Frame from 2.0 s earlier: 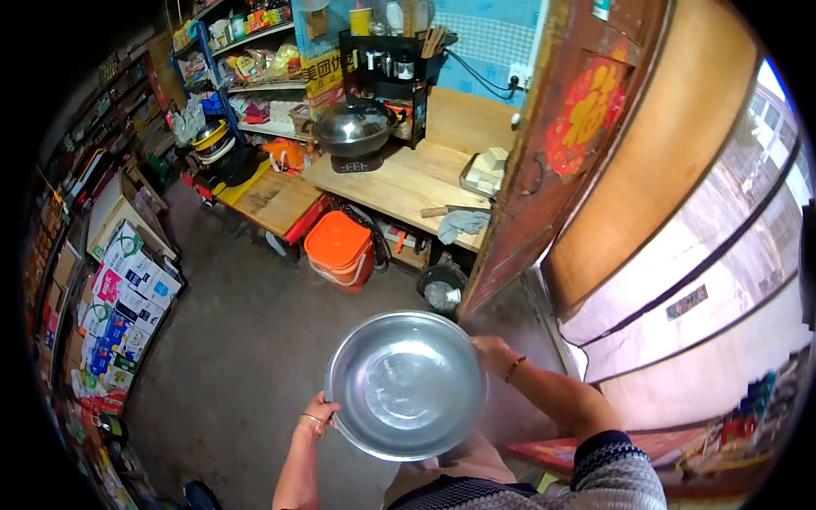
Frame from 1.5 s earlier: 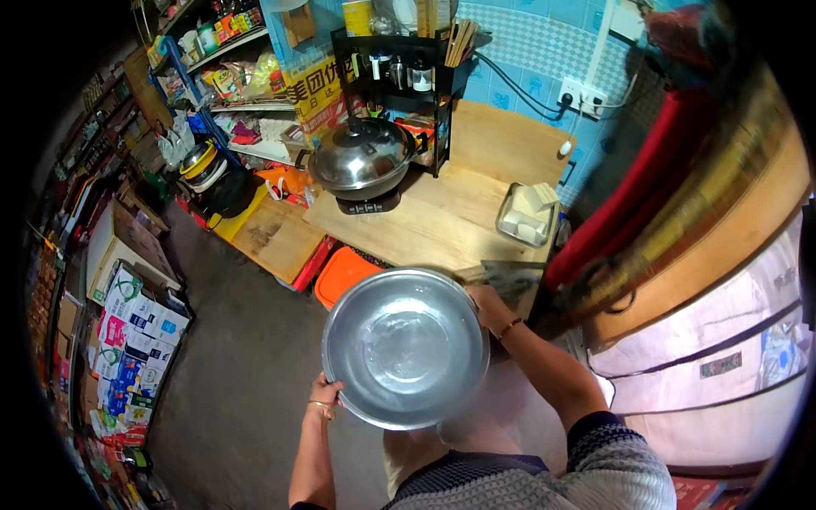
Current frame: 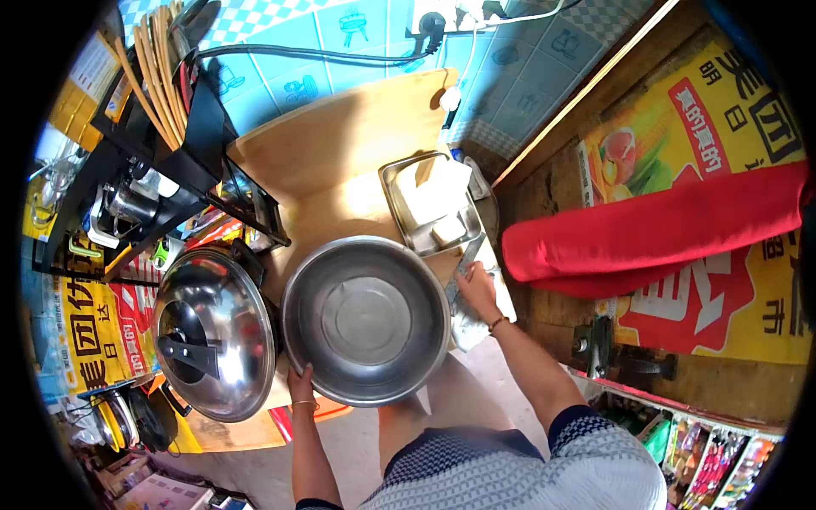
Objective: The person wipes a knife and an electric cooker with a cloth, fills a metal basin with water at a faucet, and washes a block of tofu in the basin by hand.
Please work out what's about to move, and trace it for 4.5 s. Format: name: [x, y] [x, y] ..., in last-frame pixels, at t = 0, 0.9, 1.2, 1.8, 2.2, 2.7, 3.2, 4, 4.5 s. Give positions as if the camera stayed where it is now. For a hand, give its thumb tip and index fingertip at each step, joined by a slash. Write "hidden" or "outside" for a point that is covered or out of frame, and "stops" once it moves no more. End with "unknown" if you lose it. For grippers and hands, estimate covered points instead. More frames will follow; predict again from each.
pale tofu block: [447, 181] [441, 185] [371, 302] [348, 324] stops
left hand: [309, 366]/[303, 359] [312, 361]/[303, 350] [340, 316]/[341, 308] [350, 323]/[319, 305] [353, 336]/[340, 309] [351, 330]/[339, 305] [346, 333]/[330, 305] stops
right hand: [456, 275]/[469, 269] [457, 180]/[449, 169] [378, 300]/[385, 272] [370, 312]/[360, 307] [347, 316]/[344, 304] [356, 317]/[357, 309] [348, 321]/[345, 308] [349, 319]/[348, 309] [333, 308]/[333, 295]

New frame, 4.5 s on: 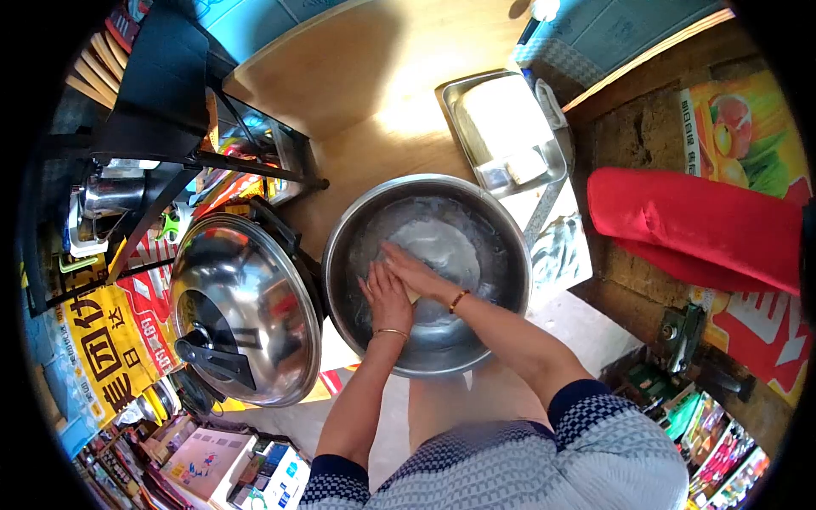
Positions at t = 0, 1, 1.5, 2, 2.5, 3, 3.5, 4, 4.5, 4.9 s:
left hand: [400, 288]/[385, 263] [400, 300]/[378, 264] [408, 303]/[399, 259] [425, 295]/[398, 254] stops
right hand: [388, 266]/[386, 247] [404, 287]/[405, 264] [412, 273]/[409, 263] [426, 290]/[420, 266] [414, 262]/[409, 248] [409, 264]/[402, 246] [422, 281]/[417, 256] [409, 262]/[403, 242] [426, 250]/[424, 232] [421, 280]/[415, 258]

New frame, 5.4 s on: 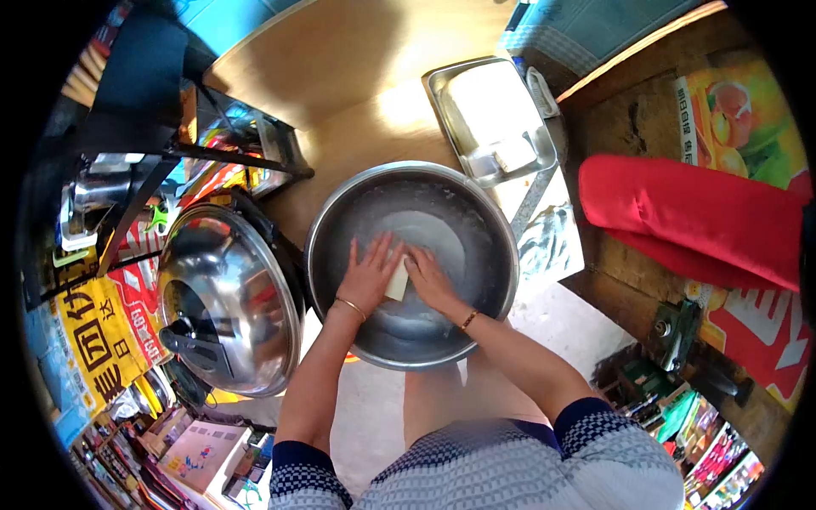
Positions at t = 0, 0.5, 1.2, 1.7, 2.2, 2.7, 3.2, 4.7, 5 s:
left hand: [386, 288]/[401, 244] [404, 282]/[371, 248] [404, 288]/[378, 251] [402, 302]/[354, 273] [412, 294]/[368, 248] [411, 294]/[371, 253] [394, 270]/[368, 241] [396, 294]/[364, 251] [398, 280]/[384, 252]
right hand: [405, 258]/[400, 244] [375, 256]/[366, 246] [378, 253]/[372, 240] [392, 255]/[386, 251] [416, 254]/[410, 241] [401, 253]/[401, 241] [389, 281]/[379, 255] [394, 283]/[395, 255] [389, 280]/[388, 254]

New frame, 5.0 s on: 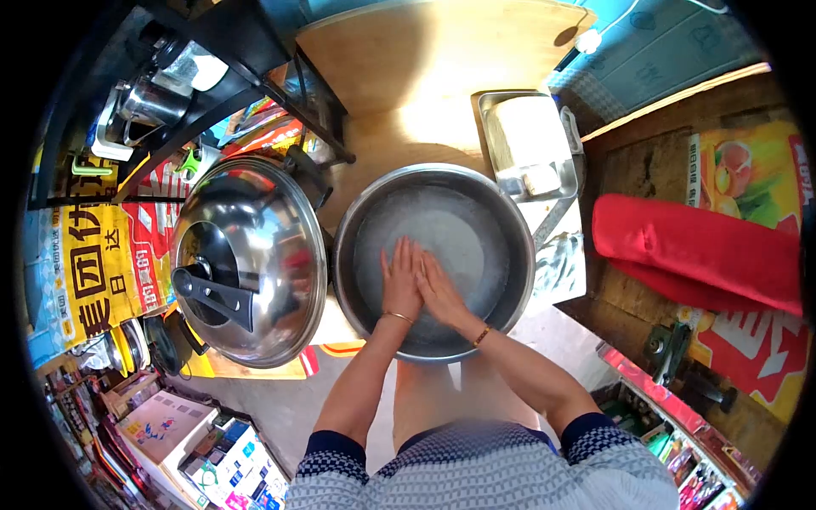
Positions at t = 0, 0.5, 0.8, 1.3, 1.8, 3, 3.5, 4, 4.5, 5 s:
pale tofu block: [414, 270] [415, 267] [414, 266] [413, 265] [410, 269] [417, 265] [422, 272] [424, 260] stops
left hand: [421, 273]/[415, 245] [421, 270]/[410, 242] [419, 270]/[409, 242] [420, 272]/[407, 241] [414, 275]/[399, 239] [431, 286]/[395, 252] [425, 285]/[415, 256] [424, 275]/[411, 251] [428, 272]/[419, 238] [429, 275]/[415, 236]
right hand: [421, 268]/[420, 246] [415, 252]/[409, 243] [414, 250]/[409, 244] [419, 249]/[411, 245] [412, 260]/[413, 243] [430, 257]/[426, 244] [422, 276]/[423, 258] [418, 275]/[417, 259] [433, 260]/[432, 240] [433, 260]/[438, 245]

